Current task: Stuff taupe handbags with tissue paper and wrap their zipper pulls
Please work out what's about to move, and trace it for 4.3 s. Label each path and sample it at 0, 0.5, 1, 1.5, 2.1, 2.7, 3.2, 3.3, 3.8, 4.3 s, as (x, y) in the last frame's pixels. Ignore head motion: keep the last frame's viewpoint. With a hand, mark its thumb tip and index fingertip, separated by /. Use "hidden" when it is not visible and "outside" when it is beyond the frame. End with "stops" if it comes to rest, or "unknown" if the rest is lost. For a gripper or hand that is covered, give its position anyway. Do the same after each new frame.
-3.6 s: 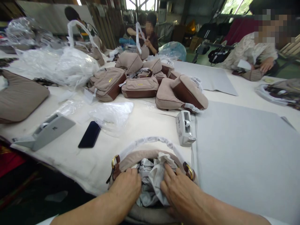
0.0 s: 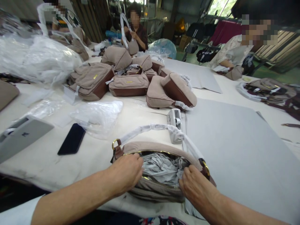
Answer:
taupe handbag with wrapped handle: (159, 175) (158, 176) (153, 171) (156, 168) (157, 166) (154, 167) (153, 166) (153, 164) (151, 161) (153, 164)
crumpled tissue paper stuffing: (160, 169) (159, 172) (155, 168) (160, 162) (146, 156) (146, 157) (146, 157) (146, 157) (141, 150) (141, 148)
left hand: (136, 169)/(137, 168) (137, 161)/(139, 161) (135, 167)/(134, 172) (160, 180)/(153, 171) (179, 172)/(186, 168) (190, 168)/(183, 170) (184, 165)/(185, 170) (181, 163)/(180, 168) (172, 158)/(174, 158) (179, 160)/(172, 161)
right hand: (186, 189)/(187, 189) (189, 196)/(184, 189) (182, 184)/(180, 182) (196, 188)/(185, 179) (196, 170)/(196, 160) (193, 169)/(196, 157) (193, 168)/(194, 160) (193, 168)/(193, 161) (185, 163)/(183, 158) (181, 163)/(182, 158)

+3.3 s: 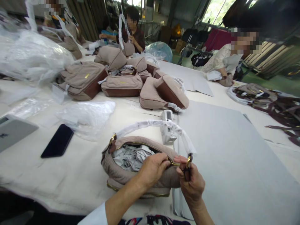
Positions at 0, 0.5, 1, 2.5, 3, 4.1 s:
taupe handbag with wrapped handle: (141, 166) (139, 163) (141, 166) (131, 175) (142, 155) (143, 157)
crumpled tissue paper stuffing: (133, 157) (128, 153) (129, 150) hidden hidden hidden
left hand: (168, 164)/(168, 169) (160, 160)/(162, 160) (166, 161)/(160, 163) (96, 134)/(94, 138) (89, 148)/(95, 144) (138, 133)/(135, 122)
right hand: (179, 170)/(180, 162) (172, 164)/(170, 160) (168, 164)/(170, 159) (164, 158)/(167, 163) (138, 206)/(134, 197) (148, 162)/(151, 145)

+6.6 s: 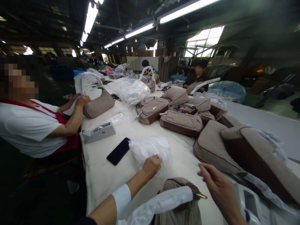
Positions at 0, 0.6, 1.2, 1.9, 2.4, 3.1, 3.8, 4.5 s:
taupe handbag with wrapped handle: (177, 205) (177, 205) (177, 205) (177, 205) outside outside outside outside
stack of thin white wrapping sheets: (150, 151) (159, 155) (160, 150) (155, 147) stops
small white wrapping sheet: hidden hidden hidden (156, 176) (172, 207) (170, 203) (179, 210) (185, 214)
left hand: (158, 165)/(160, 164) (154, 163)/(151, 159) (149, 147)/(151, 142) (148, 171)/(148, 173) (173, 205)/(173, 203) (165, 205)/(166, 206) (182, 202)/(181, 204) (187, 212)/(182, 201)

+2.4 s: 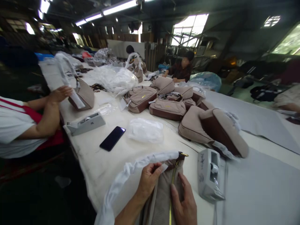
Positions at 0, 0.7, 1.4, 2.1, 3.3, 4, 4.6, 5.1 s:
taupe handbag with wrapped handle: (166, 194) (165, 201) (170, 195) (171, 195) (175, 192) (179, 190) (180, 192) (177, 187)
small white wrapping sheet: (162, 168) (160, 166) (166, 168) (171, 170) (167, 165) (170, 164) (168, 168) (165, 170)
left hand: (162, 167)/(162, 166) (156, 168)/(157, 169) (168, 163)/(168, 165) (172, 168)/(168, 163) (168, 166)/(169, 164) (169, 170)/(175, 167) (172, 168)/(170, 166) (169, 173)/(162, 172)
right hand: (176, 186)/(181, 174) (175, 169)/(171, 164) (177, 169)/(176, 171) (176, 166)/(176, 169) (175, 165)/(171, 165) (176, 165)/(172, 166) (174, 165)/(172, 165) (221, 177)/(216, 170)

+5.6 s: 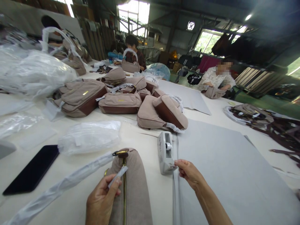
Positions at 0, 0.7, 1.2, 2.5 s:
taupe handbag with wrapped handle: (130, 191) (127, 198) (113, 208) (120, 206)
small white wrapping sheet: (119, 176) (117, 175) (113, 178) (114, 181)
piece of clear tape: (173, 163) (170, 174) (116, 175) (118, 183)
left hand: (119, 177)/(117, 177) (116, 178)/(116, 177) (113, 179)/(117, 178) (114, 182)/(117, 183)
right hand: (174, 161)/(177, 167) (169, 181)/(170, 185) (113, 174)/(120, 183) (120, 187)/(120, 185)

